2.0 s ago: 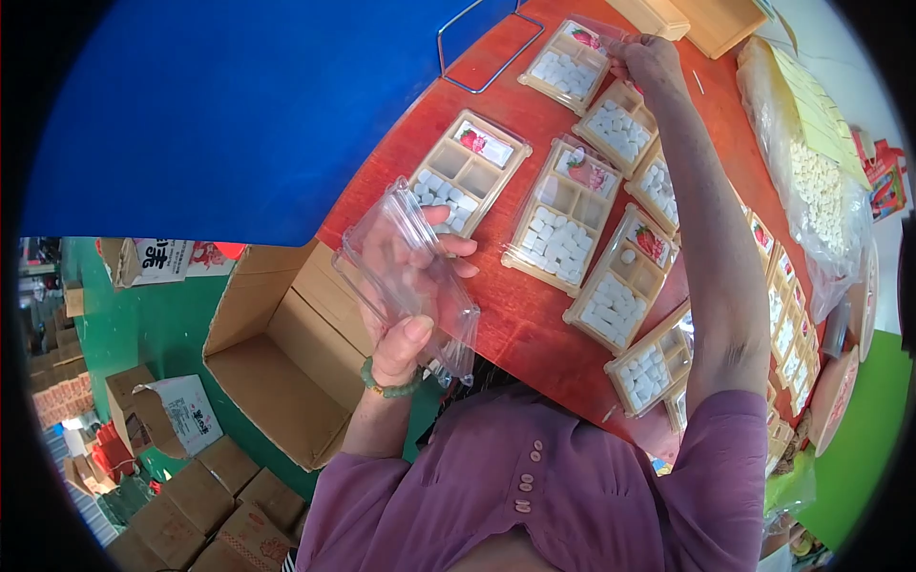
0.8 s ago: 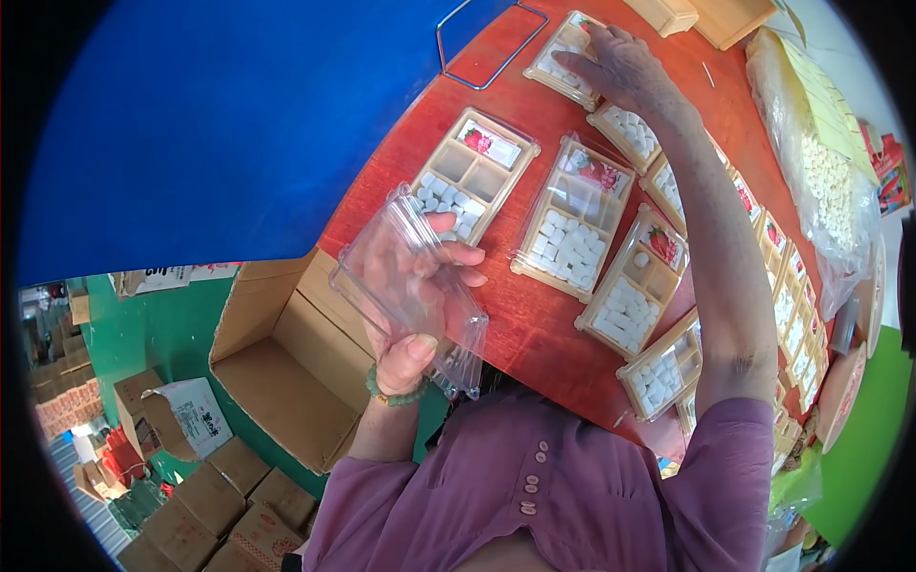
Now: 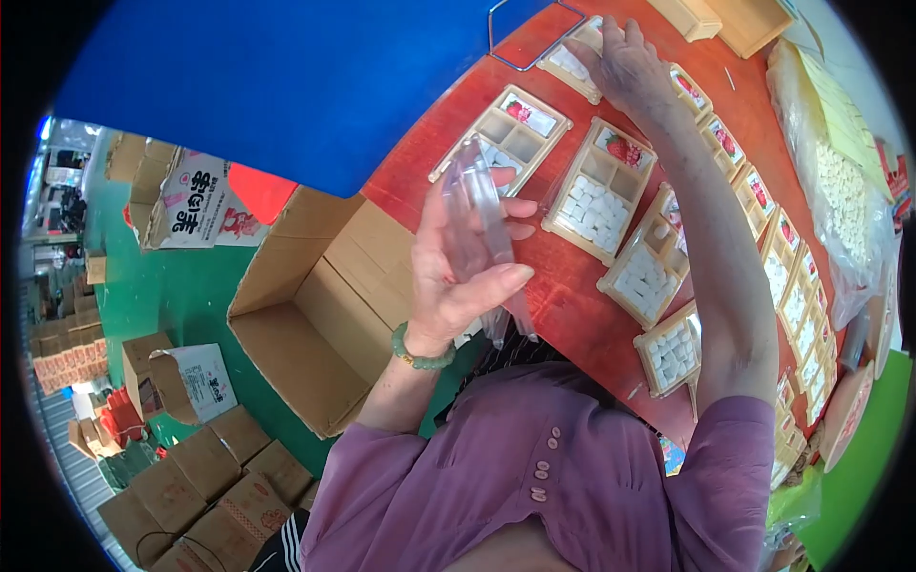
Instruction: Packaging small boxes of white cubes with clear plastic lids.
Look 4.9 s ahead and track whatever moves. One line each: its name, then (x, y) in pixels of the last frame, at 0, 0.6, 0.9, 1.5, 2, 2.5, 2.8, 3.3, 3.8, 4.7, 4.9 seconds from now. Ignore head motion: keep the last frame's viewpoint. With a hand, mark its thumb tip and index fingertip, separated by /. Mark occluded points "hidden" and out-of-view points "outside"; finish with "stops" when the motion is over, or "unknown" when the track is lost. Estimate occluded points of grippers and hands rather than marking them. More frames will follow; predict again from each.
bunch of clear plastic lids: (484, 240) (539, 238) (546, 245) (533, 239) (518, 237) (511, 233) (511, 233) (513, 232) (513, 231) (588, 247) (589, 247)
clear plastic lid: hidden (561, 240) (580, 244) (637, 194) (676, 98) (663, 97) (658, 98) (662, 98) (662, 98) (653, 104) (653, 104)
beige box of white cubes: (678, 97) (678, 97) (678, 97) (678, 97) (678, 97) (678, 97) (678, 97) (678, 97) (669, 98) (653, 104) (653, 104)
left hand: (525, 272)/(473, 153) (592, 281)/(519, 153) (605, 286)/(535, 158) (572, 266)/(540, 159) (542, 267)/(526, 164) (527, 258)/(522, 159) (530, 261)/(524, 161) (530, 266)/(530, 163) (531, 265)/(527, 163) (623, 283)/(580, 164) (626, 288)/(583, 167)
right hand: (569, 48)/(609, 23) (577, 222)/(571, 221) (602, 216)/(612, 224) (691, 154)/(699, 145) (715, 84)/(722, 78) (707, 87)/(719, 88) (699, 93)/(714, 107) (701, 92)/(714, 88) (646, 105)/(652, 73) (652, 185)/(635, 194) (624, 239)/(624, 240)

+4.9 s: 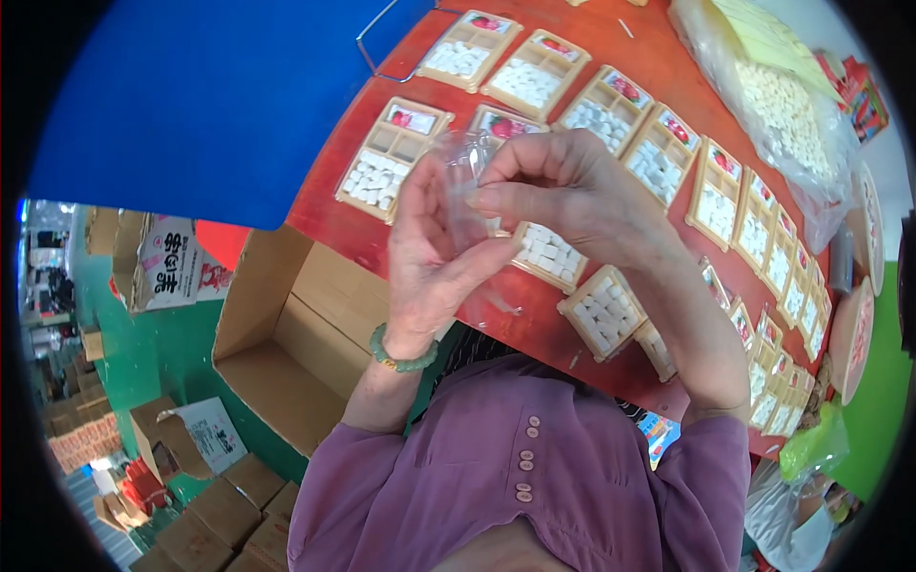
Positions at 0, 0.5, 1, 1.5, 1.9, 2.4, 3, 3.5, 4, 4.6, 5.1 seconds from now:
bunch of clear plastic lids: (465, 222) (478, 240) (453, 245) (499, 252) (502, 266) (496, 285) (538, 302) (533, 306) (496, 272) (448, 252) (451, 252)
clear plastic lid: (484, 222) (505, 225) (506, 218) (534, 222) (532, 235) (550, 256) (570, 300) (612, 239) (636, 166) (610, 106) (606, 111)
left hand: (511, 252)/(448, 150) (518, 269)/(464, 163) (503, 253)/(453, 162) (548, 269)/(503, 172) (557, 285)/(498, 171) (550, 287)/(512, 194) (582, 299)/(572, 229) (573, 315)/(573, 252) (534, 278)/(533, 217) (455, 257)/(475, 184) (451, 261)/(478, 181)
right hand: (482, 203)/(487, 204) (514, 200)/(515, 206) (545, 199)/(542, 203) (577, 195)/(589, 229) (561, 229)/(548, 248) (574, 289)/(579, 299) (571, 348)/(593, 349) (613, 279)/(632, 189) (686, 143)/(677, 120) (662, 82)/(661, 85) (653, 84)/(655, 89)

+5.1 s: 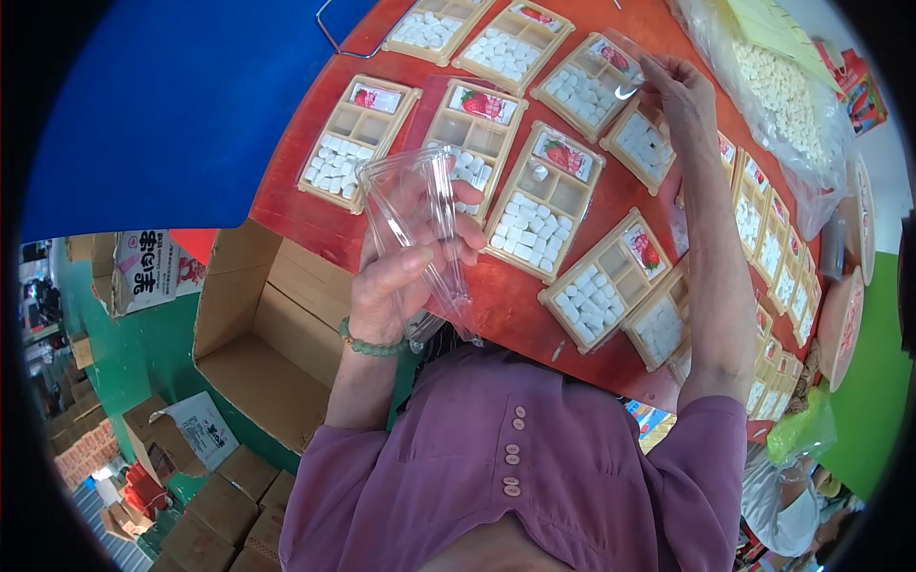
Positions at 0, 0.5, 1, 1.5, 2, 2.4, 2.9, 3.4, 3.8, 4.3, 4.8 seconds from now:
bunch of clear plastic lids: (419, 243) (422, 242) (421, 243) (420, 240) (425, 238) (458, 262) (500, 282) (518, 271) (464, 252) (442, 250) (441, 246)
clear plastic lid: (591, 83) (591, 82) (596, 81) (592, 82) (565, 73) (578, 72) stops
clear plastic lid: hidden hidden hidden hidden hidden hidden (565, 274) (650, 186) (665, 128) (648, 129) (647, 132)
beige box of white cubes: (587, 86) (587, 86) (587, 86) (591, 81) (564, 73) (578, 72) stops
left hand: (418, 255)/(449, 161) (414, 266)/(449, 160) (414, 271)/(451, 165) (415, 275)/(453, 163) (428, 258)/(455, 166) (492, 291)/(469, 174) (548, 310)/(518, 194) (568, 295)/(553, 168) (494, 264)/(493, 170) (447, 266)/(476, 167) (441, 272)/(478, 170)
right hand: (644, 56)/(645, 62) (633, 56)/(647, 66) (636, 59)/(652, 61) (594, 89)/(585, 61) (568, 70)/(560, 43) (555, 97)/(561, 78) (578, 250)/(572, 198) (691, 175)/(676, 150) (720, 113)/(710, 106) (697, 105)/(690, 109) (692, 104)/(688, 112)

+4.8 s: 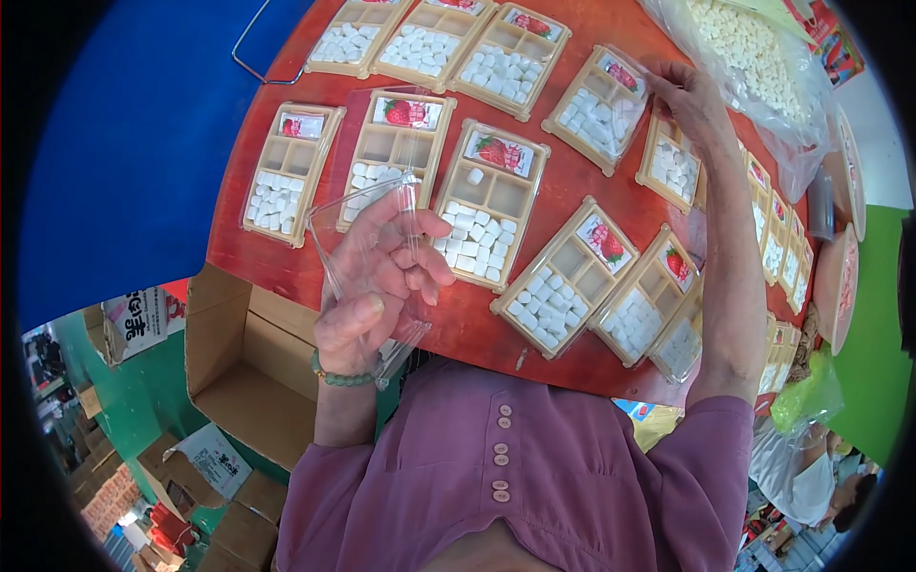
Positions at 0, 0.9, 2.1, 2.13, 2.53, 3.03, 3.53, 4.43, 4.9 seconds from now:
bunch of clear plastic lids: (369, 276) (370, 274) (373, 279) (373, 279) (388, 296) (522, 336) (614, 367) (658, 353) (657, 360)
clear plastic lid: (601, 109) (595, 111) (574, 101) (574, 101) (570, 97) (585, 108) stops
beige box of white cubes: (598, 110) (595, 111) (576, 103) (576, 102) (571, 98) (585, 108) stops
left hand: (365, 307)/(404, 185) (365, 305)/(404, 183) (362, 294)/(403, 186) (361, 294)/(402, 187) (364, 317)/(426, 191) (573, 385)/(527, 197) (638, 423)/(643, 256) (689, 407)/(697, 288) (688, 427)/(700, 288)
right hand: (648, 72)/(645, 81) (590, 107)/(586, 68) (596, 87)/(601, 58) (597, 89)/(602, 62) (603, 82)/(610, 62) (534, 359)/(522, 349) (624, 373)/(612, 362) (664, 363)/(658, 344) (668, 365)/(664, 347)

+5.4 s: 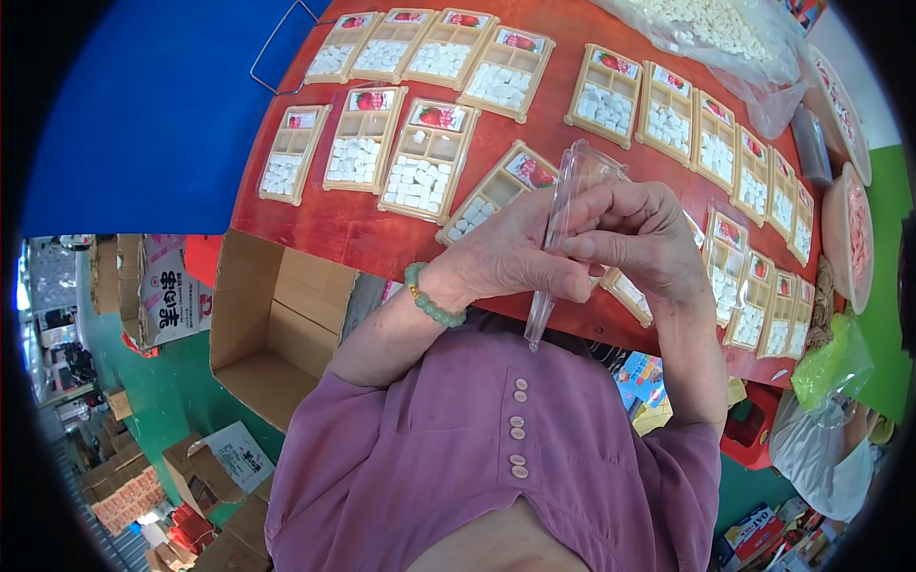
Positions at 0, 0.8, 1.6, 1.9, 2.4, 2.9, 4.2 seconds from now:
bunch of clear plastic lids: (558, 240) (580, 240) (540, 232) (515, 207) (513, 207) (444, 170) (398, 220)
clear plastic lid: hidden hidden (572, 252) (600, 209) (607, 166) (666, 115) (623, 102)
left hand: (591, 297)/(628, 217) (628, 329)/(639, 214) (565, 206)/(591, 172) (569, 213)/(564, 153) (581, 222)/(579, 170) (489, 165)/(476, 104) (395, 236)/(447, 167)
right hand: (580, 254)/(567, 227) (583, 237)/(583, 222) (603, 231)/(598, 235) (660, 225)/(652, 206) (645, 174)/(655, 115) (688, 68)/(679, 56) (644, 63)/(644, 62)

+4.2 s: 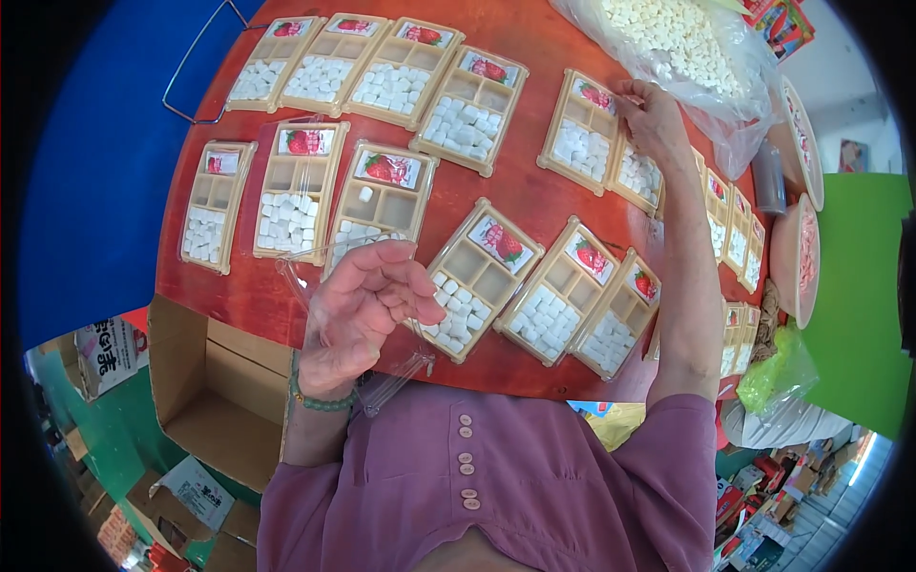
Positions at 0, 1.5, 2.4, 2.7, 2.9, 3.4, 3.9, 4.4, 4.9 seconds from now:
bunch of clear plastic lids: (358, 322) (579, 242) (635, 152) (639, 155) (637, 155) (627, 145) (623, 146) (632, 152) (632, 154)
clear plastic lid: (584, 129) (547, 114) stops
beige box of white cubes: (637, 164) (637, 164) (637, 164) (637, 164) (641, 158) (632, 147) (627, 148) (634, 153) (632, 154)
left hand: (363, 357)/(404, 239) (618, 300)/(574, 144) (618, 199)/(634, 151) (614, 192)/(621, 157) (613, 185)/(620, 149) (630, 194)/(634, 126) (636, 184)/(640, 115) (640, 201)/(644, 123) (642, 203)/(654, 130)
right hand: (618, 94)/(616, 92) (600, 251)/(611, 193) (649, 128)/(660, 118) (656, 125)/(669, 117) (654, 128)/(662, 120) (640, 144)/(642, 135) (636, 142)/(635, 134) (755, 179)/(756, 176) (767, 189)/(767, 192)

